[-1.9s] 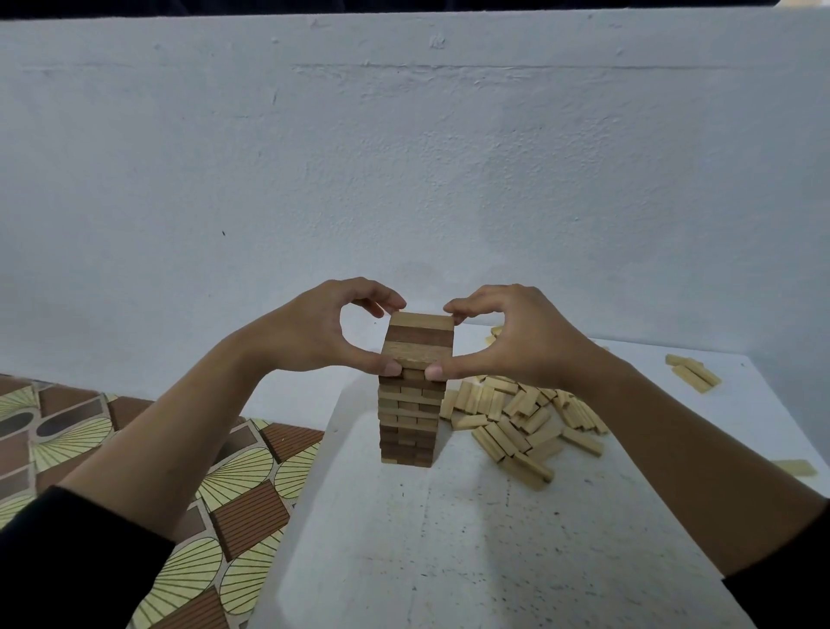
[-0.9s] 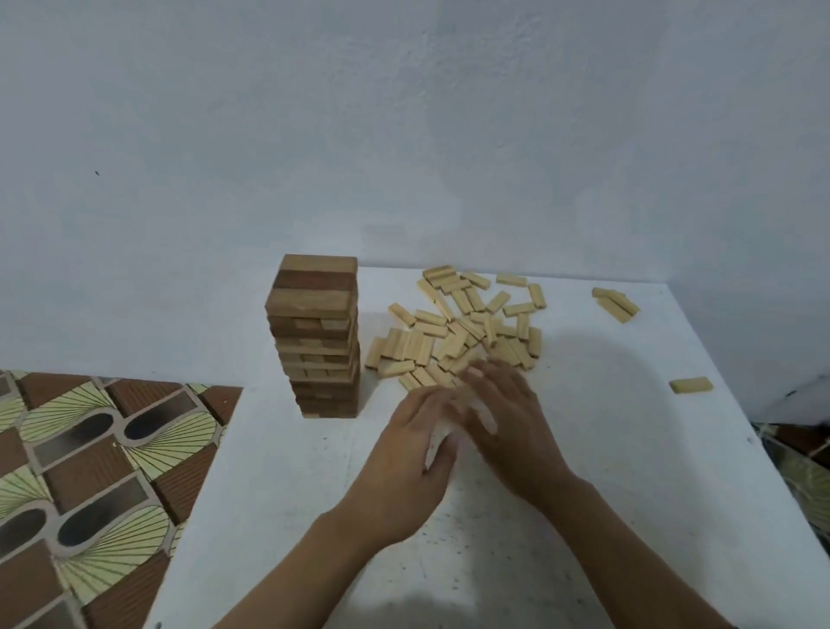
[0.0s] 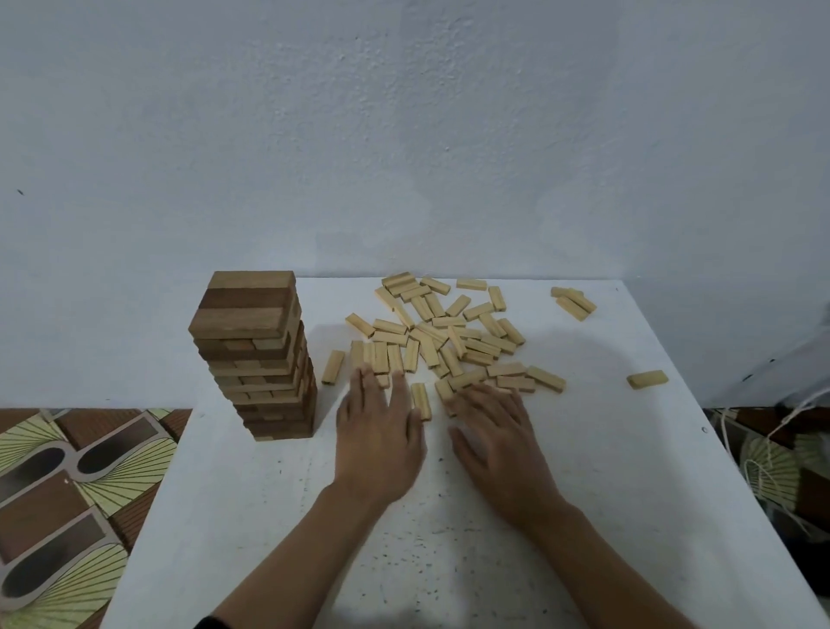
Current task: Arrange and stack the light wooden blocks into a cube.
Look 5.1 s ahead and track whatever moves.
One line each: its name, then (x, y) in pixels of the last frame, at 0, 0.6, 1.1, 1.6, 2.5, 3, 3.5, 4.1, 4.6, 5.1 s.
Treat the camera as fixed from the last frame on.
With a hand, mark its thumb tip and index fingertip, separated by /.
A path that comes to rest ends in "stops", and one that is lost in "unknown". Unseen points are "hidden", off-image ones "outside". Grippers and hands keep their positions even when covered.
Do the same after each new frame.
light wooden block: hidden hidden hidden (418, 387) (403, 444) (399, 422) (400, 413) stops
light wooden block: (420, 401) (424, 421) (452, 441) (476, 422) (419, 441) (414, 417) (414, 406) stops
light wooden block: hidden hidden hidden hidden hidden hidden hidden (393, 290) (405, 301) (427, 314)
light wooden block: (358, 355) (377, 363) (382, 369) stops
left hand: (413, 404)/(394, 367) (415, 425)/(407, 395) (429, 439)/(422, 395) (435, 426)/(437, 396) (427, 464)/(417, 415) (422, 433)/(416, 396) (419, 417)/(413, 387) stops
right hand: (453, 427)/(451, 397) (438, 439)/(434, 415) (452, 451)/(450, 425) (474, 435)/(485, 419) (429, 443)/(424, 441) (452, 318)/(447, 321) (445, 274)/(436, 267) (400, 283)/(391, 278) (399, 307)/(401, 297) (403, 324)/(420, 318)

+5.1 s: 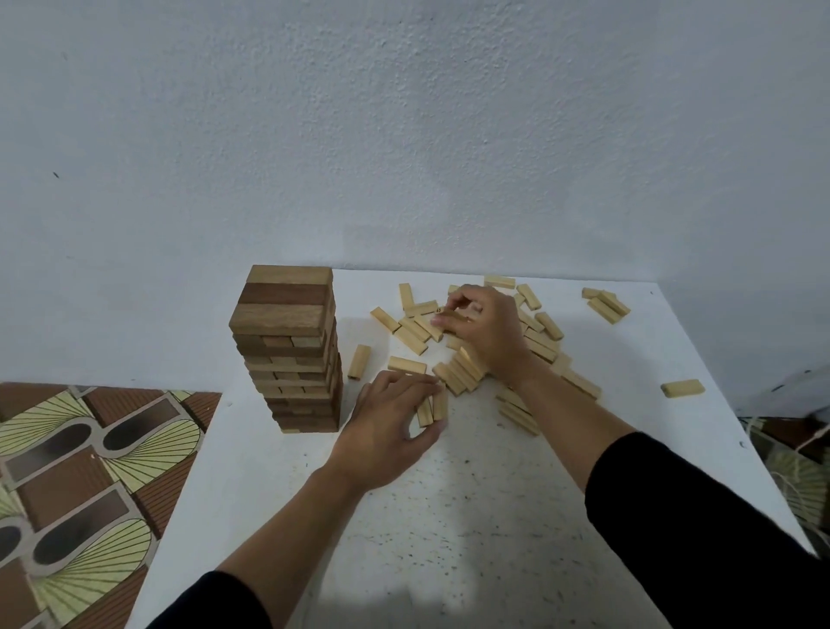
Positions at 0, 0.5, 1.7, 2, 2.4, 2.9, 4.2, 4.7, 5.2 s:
light wooden block: (424, 411) (418, 451) (415, 495) stops
light wooden block: (440, 405) (435, 446) (429, 491) stops
light wooden block: (456, 313) (464, 447) (446, 491) stops
light wooden block: (407, 366) (407, 366) (407, 366) (407, 366) (407, 366) (407, 366) (426, 417) (432, 411) (432, 412)
left hand: (445, 421)/(442, 386) (441, 471)/(437, 421) (430, 527)/(432, 457) (433, 525)/(433, 460) (432, 525)/(432, 458) (445, 481)/(443, 446) (433, 444)/(431, 375) (440, 437)/(443, 383) (452, 434)/(435, 373)
right hand: (431, 322)/(449, 316) (449, 430)/(452, 417) (428, 527)/(425, 461) (428, 527)/(422, 462) (428, 529)/(426, 463) (452, 419)/(444, 387) (450, 434)/(455, 384) (444, 445)/(447, 407) (450, 409)/(461, 394)

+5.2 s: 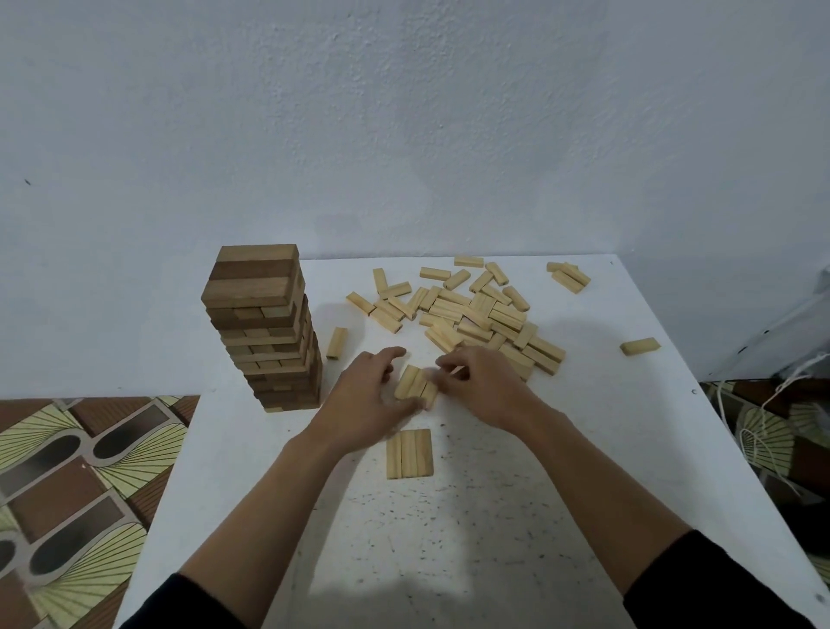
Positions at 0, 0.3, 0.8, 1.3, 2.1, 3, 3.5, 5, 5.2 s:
light wooden block: (394, 455) (394, 455) (394, 455) (394, 455) (394, 455) (397, 450) (397, 463) (398, 473) (398, 473)
light wooden block: (409, 454) (409, 454) (409, 454) (409, 454) (409, 454) (411, 453) (412, 463) (413, 471) (413, 471)
light wooden block: (424, 453) (424, 453) (424, 453) (424, 453) (424, 453) (427, 451) (427, 462) (430, 470) (430, 470)
light wooden block: (406, 381) (416, 378) (418, 380) (416, 372) (415, 368) (415, 369) (415, 369) (418, 377) (420, 400)
light wooden block: (418, 385) (425, 383) (418, 393) (416, 383) (415, 380) (415, 380) (415, 380) (417, 389) (418, 412)
light wooden block: (429, 393) (434, 391) (418, 407) (415, 396) (415, 392) (415, 393) (415, 393) (416, 400) (418, 427)
left hand: (425, 399)/(407, 346) (437, 408)/(418, 347) (411, 403)/(396, 355) (401, 398)/(394, 373) (406, 394)/(393, 370) (413, 478)/(409, 417) (419, 493)/(410, 438) (417, 409)/(412, 374) (420, 439)/(420, 401)
right hand: (422, 376)/(433, 364) (456, 356)/(448, 367) (436, 408)/(449, 367) (434, 399)/(442, 373) (437, 401)/(444, 370) (424, 470)/(435, 413) (413, 485)/(409, 430) (422, 404)/(428, 370) (431, 434)/(433, 394)

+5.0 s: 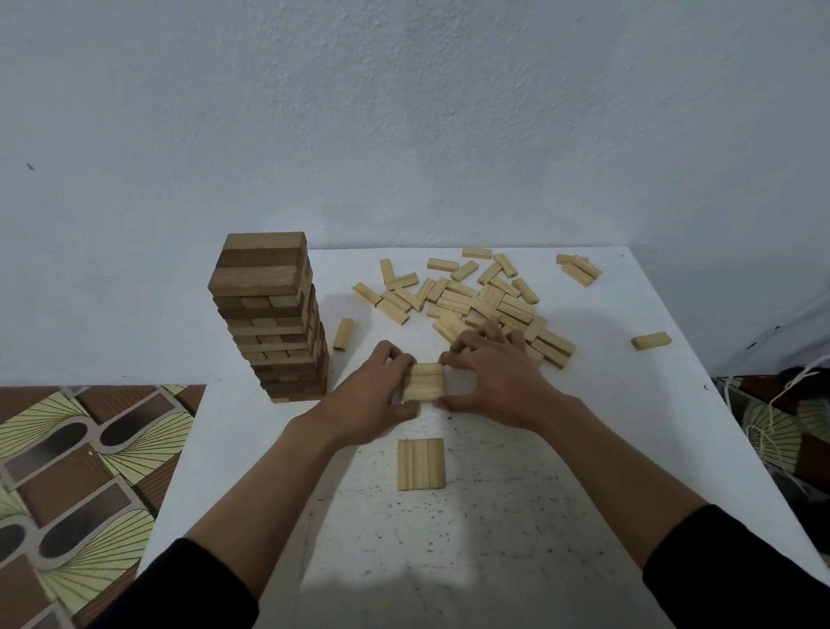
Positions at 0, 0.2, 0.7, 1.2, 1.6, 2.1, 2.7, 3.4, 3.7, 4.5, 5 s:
light wooden block: (425, 370) (428, 392) (421, 444) (421, 443) (421, 445) (419, 447) (400, 449) stops
light wooden block: (424, 381) (426, 405) (421, 460) (421, 460) (421, 461) (419, 463) (400, 465) stops
light wooden block: (423, 393) (426, 420) (421, 477) (421, 477) (421, 477) (419, 480) (400, 482) stops
light wooden block: (344, 333) (344, 333) (344, 333) (344, 333) (344, 333) (344, 333) (344, 333) (341, 334) (363, 340) (449, 366) (449, 366)
light wooden block: hidden hidden hidden hidden hidden hidden (365, 292) (365, 292) (365, 292) (361, 288) (390, 298)
left hand: (424, 402)/(419, 367) (428, 433)/(427, 393) (420, 494)/(418, 434) (417, 496)/(417, 426) (419, 495)/(419, 432) (420, 494)/(419, 439) (399, 498)/(402, 439) (372, 425)/(378, 427) (366, 429)/(368, 432) (407, 309)/(396, 287) (403, 333)/(414, 306)
right hand: (429, 397)/(435, 362) (440, 427)/(441, 387) (433, 487)/(433, 433) (433, 493)/(432, 425) (429, 489)/(429, 424) (428, 491)/(426, 438) (407, 501)/(405, 431) (363, 345)/(343, 327) (386, 355)/(369, 340) (478, 308)/(467, 305) (483, 255)/(472, 246)

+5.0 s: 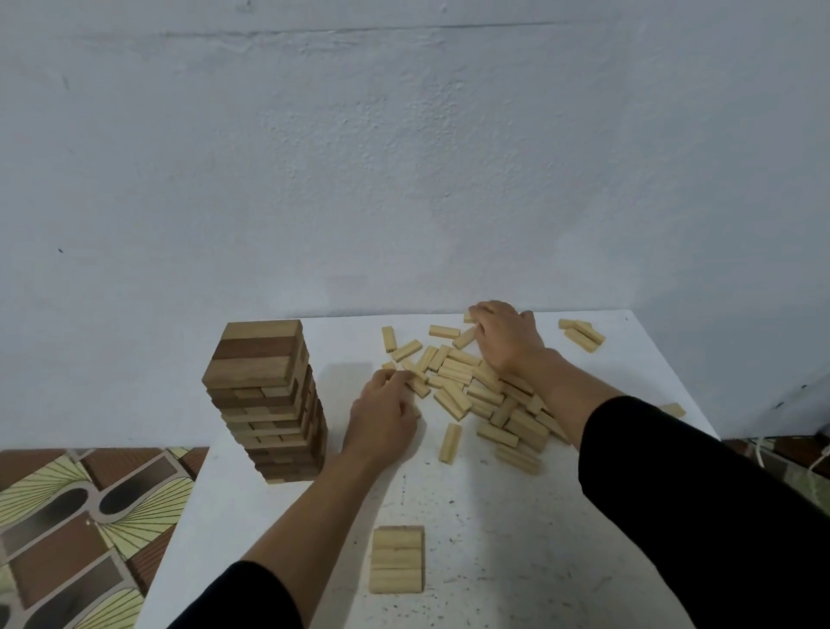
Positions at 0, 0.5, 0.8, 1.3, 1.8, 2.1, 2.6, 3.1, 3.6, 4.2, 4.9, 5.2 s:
light wooden block: (450, 442) (450, 442) (450, 442) (450, 442) (450, 442) (449, 447) (431, 467) (435, 459) (434, 470) (435, 468) (436, 470) (426, 492)
light wooden block: (390, 368) (396, 400) (408, 425) (405, 450) (410, 464) (412, 462) (411, 469) (419, 465) (421, 469) (422, 466) (423, 469) (410, 491)
light wooden block: (471, 316) (476, 333) (485, 330) (487, 442) (475, 450) (467, 455) (455, 463) (456, 467) (454, 470) (448, 468) (449, 468) (441, 492)
light wooden block: (416, 385) (419, 440) (427, 433) (427, 433) (427, 433) (430, 425) (423, 419) stops
left hand: (403, 406)/(415, 376) (390, 428)/(412, 408) (419, 427)/(416, 402) (407, 456)/(412, 421) (417, 469)/(435, 437) (420, 465)/(439, 425) (418, 483)/(428, 457) (438, 492)/(440, 429) (437, 494)/(434, 431) (435, 491)/(433, 435) (439, 494)/(438, 453) (433, 522)/(431, 463)
right hand: (483, 322)/(473, 313) (496, 334)/(483, 343) (497, 336)/(486, 321) (476, 448)/(471, 429) (458, 454)/(464, 447) (449, 472)/(451, 422) (443, 478)/(436, 452) (452, 485)/(443, 444) (451, 502)/(448, 431) (434, 496)/(433, 446) (430, 496)/(430, 446) (424, 525)/(420, 457)

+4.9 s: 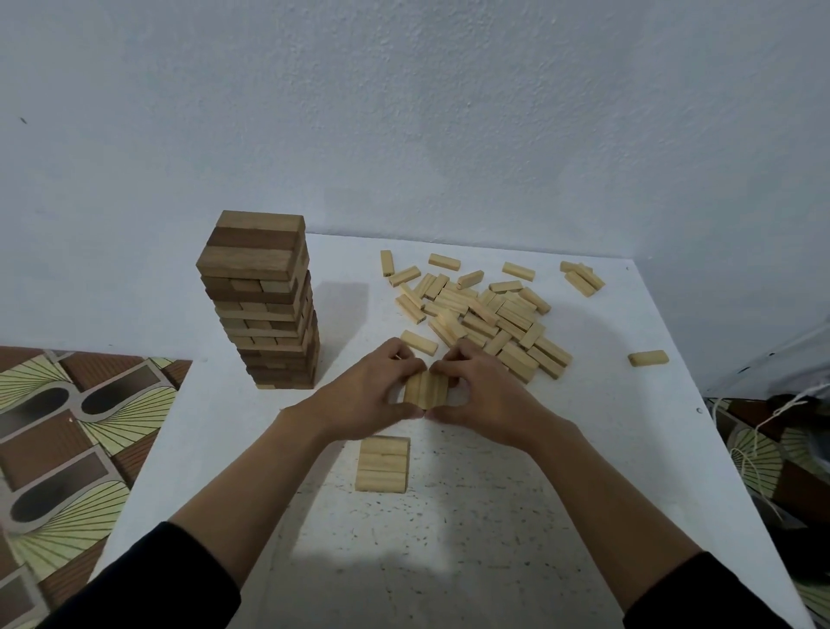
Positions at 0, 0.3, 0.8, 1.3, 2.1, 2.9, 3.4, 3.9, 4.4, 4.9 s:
light wooden block: (427, 389) (418, 405) (386, 457) stops
light wooden block: (414, 388) (402, 404) (369, 456) stops
light wooden block: (440, 389) (433, 407) (403, 457) stops
left hand: (428, 411)/(430, 375) (423, 432)/(425, 381) (385, 494)/(391, 435) (380, 497)/(388, 436) (379, 494)/(389, 439) (379, 496)/(389, 437) (384, 494)/(391, 445) (384, 495)/(392, 441) (383, 500)/(391, 435) (383, 496)/(385, 433)
right hand: (419, 411)/(423, 367) (414, 434)/(414, 374) (380, 490)/(382, 431) (377, 491)/(380, 430) (372, 499)/(381, 434) (373, 496)/(382, 432) (377, 498)/(386, 437) (375, 499)/(387, 435) (375, 495)/(384, 425) (393, 496)/(399, 418)

